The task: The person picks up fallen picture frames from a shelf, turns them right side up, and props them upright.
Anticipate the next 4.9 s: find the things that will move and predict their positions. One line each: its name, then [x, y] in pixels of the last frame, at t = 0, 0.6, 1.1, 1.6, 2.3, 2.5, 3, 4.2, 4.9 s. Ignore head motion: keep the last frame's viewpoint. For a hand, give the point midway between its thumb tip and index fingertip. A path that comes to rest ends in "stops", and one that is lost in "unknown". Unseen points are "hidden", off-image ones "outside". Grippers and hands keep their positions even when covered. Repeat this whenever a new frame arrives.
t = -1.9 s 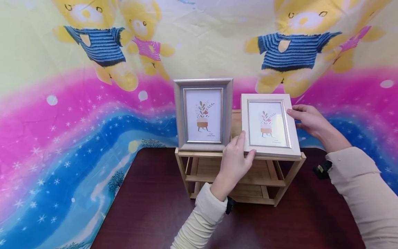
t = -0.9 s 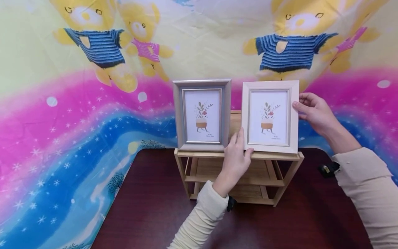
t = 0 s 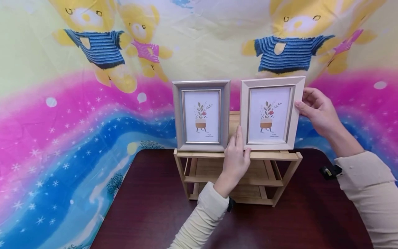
left hand: [247, 136] [247, 138] [248, 139] [251, 141] [254, 143] [254, 143] [255, 144] [256, 136] [257, 134]
right hand: [299, 96] [296, 93] [300, 84] [296, 78] [286, 77] [284, 76] [280, 76] [277, 83] [270, 89]

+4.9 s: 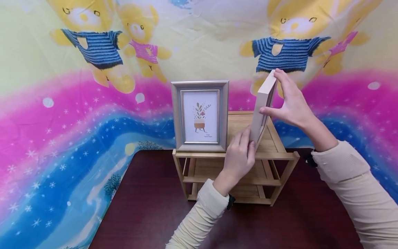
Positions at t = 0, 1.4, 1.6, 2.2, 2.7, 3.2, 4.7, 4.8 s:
cream picture frame: [263, 112] [271, 113] [273, 113] [275, 114] [268, 113] [262, 113] stops
left hand: [255, 134] [261, 131] [264, 129] [266, 126] [258, 124] [252, 125] [261, 138] [261, 137]
right hand: [268, 89] [278, 90] [280, 90] [282, 92] [272, 93] [264, 94] [260, 95] [260, 95]

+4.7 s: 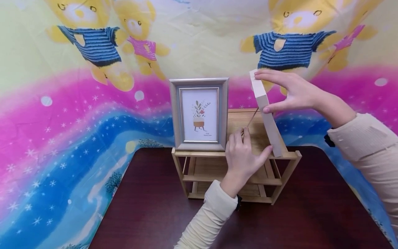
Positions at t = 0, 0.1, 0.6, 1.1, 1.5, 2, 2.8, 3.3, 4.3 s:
left hand: [262, 137] [262, 136] [261, 134] [260, 132] [262, 131] [261, 130] [257, 130] [256, 131] [249, 130]
right hand: [261, 93] [261, 93] [258, 92] [257, 91] [260, 91] [266, 91] [270, 87] [273, 82] [283, 78]

